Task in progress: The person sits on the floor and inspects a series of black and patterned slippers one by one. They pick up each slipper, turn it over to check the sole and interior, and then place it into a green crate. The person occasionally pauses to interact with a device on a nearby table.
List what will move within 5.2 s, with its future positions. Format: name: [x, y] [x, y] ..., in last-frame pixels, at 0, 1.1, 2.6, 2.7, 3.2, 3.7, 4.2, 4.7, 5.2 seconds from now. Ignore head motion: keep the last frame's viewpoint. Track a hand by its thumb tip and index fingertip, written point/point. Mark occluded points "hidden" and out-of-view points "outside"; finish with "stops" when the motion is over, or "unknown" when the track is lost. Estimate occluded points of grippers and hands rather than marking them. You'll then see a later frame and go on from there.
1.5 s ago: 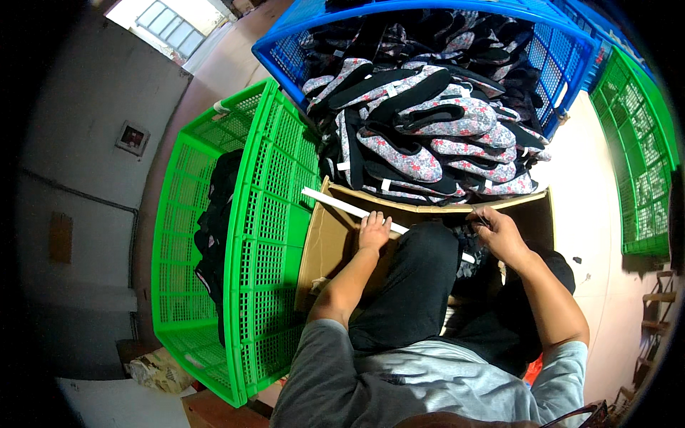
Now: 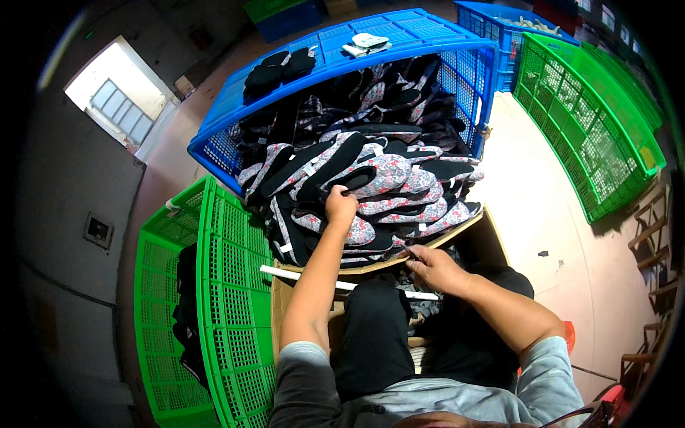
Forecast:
floral slipper with black trim: [371, 177] [379, 356] [382, 355] [382, 355] [375, 353] stops
small black thread snips: [411, 254] [403, 289] [406, 290] [406, 293] [420, 255] [395, 298] [392, 299] stops
left hand: [361, 195]/[357, 188] [369, 346]/[375, 338] [383, 317]/[381, 312] [384, 319]/[386, 313] [376, 294]/[370, 290] [375, 277]/[376, 283] [380, 276]/[382, 281] stops
right hand: [418, 262]/[412, 256] [397, 306]/[387, 288] [405, 299]/[397, 292] [400, 301]/[393, 293] [411, 265]/[406, 266] [401, 300]/[399, 306] [394, 299]/[396, 309] stops

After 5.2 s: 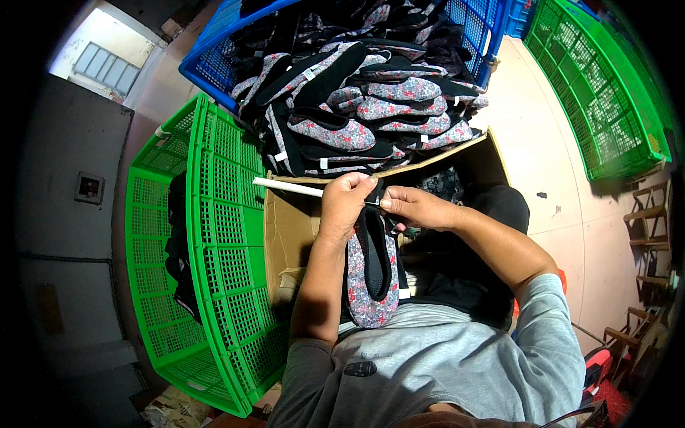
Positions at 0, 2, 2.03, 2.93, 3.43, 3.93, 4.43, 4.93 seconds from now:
small black thread snips: [380, 202] [377, 203] [377, 203] [388, 229] [378, 218] stops
left hand: [372, 179]/[376, 187] [371, 176]/[373, 185] [371, 175]/[373, 185] [360, 212]/[367, 196] [367, 224]/[362, 212] stops
right hand: [381, 201]/[389, 214] [381, 200]/[387, 211] [381, 201]/[386, 212] [398, 226]/[387, 229] [389, 224]/[391, 218] [391, 225]/[394, 214] stops

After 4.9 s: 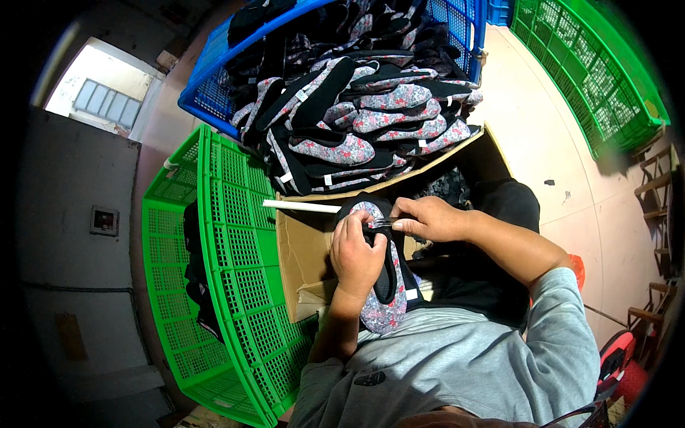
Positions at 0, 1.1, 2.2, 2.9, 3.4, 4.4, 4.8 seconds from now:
floral slipper with black trim: [383, 269] [371, 266] [401, 249] hidden hidden [402, 239] [392, 246]
small black thread snips: [384, 223] [340, 191] hidden hidden hidden hidden hidden
orange plastic bag: [577, 270] [577, 270] [554, 292] [549, 301] [550, 299] [551, 294] [555, 286]
left hand: [377, 234]/[368, 217] [356, 220]/[361, 193] [385, 208]/[367, 192] [393, 211]/[364, 190] [414, 205]/[381, 184] [393, 200]/[375, 186] [380, 206]/[363, 191]
right hand: [397, 228]/[398, 217] [409, 169]/[404, 146] [550, 300]/[553, 293] [546, 311]/[545, 315] [550, 305]/[543, 304] [548, 306]/[549, 304] [555, 296]/[559, 292]

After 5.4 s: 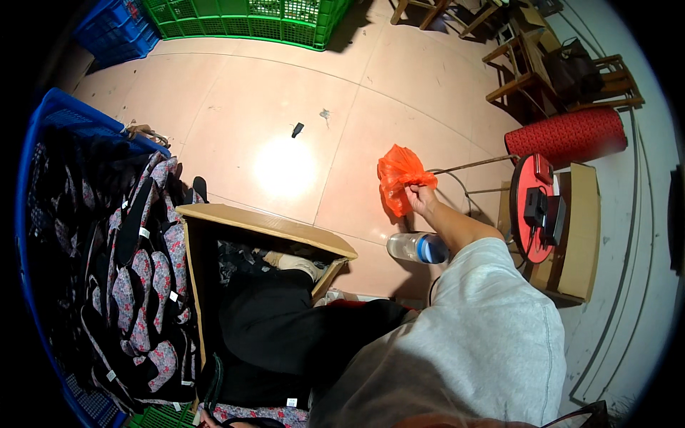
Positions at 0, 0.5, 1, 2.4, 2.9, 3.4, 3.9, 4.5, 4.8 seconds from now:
right hand: [412, 181]/[411, 175] [418, 177]/[414, 175] [415, 177]/[413, 177] [418, 175]/[420, 165] [418, 175]/[423, 163] [425, 168]/[425, 168] [434, 157]/[432, 158] [450, 147]/[449, 149] [452, 150]/[451, 152]

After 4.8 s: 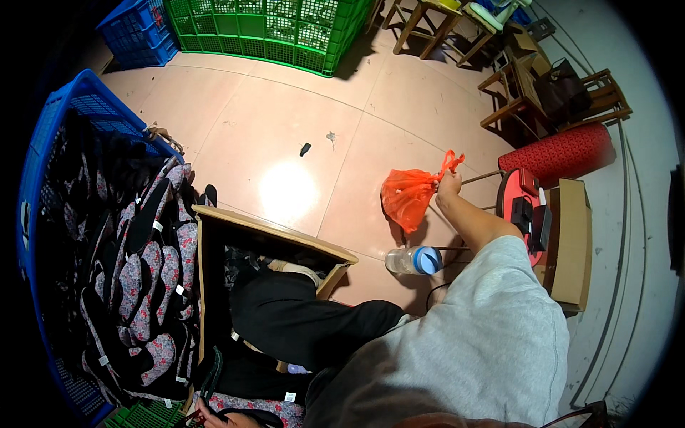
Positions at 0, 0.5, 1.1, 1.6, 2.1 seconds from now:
small black thread snips: [192, 417] [191, 415] [190, 407] [188, 395] hidden
orange plastic bag: [409, 196] [400, 200] [396, 205] stops
left hand: [218, 407]/[199, 398] [219, 406]/[199, 396] [218, 399]/[202, 396] stops
right hand: [446, 169]/[445, 172] [433, 180]/[434, 181] [423, 196]/[426, 187] [419, 207]/[427, 195] [416, 202]/[420, 195]

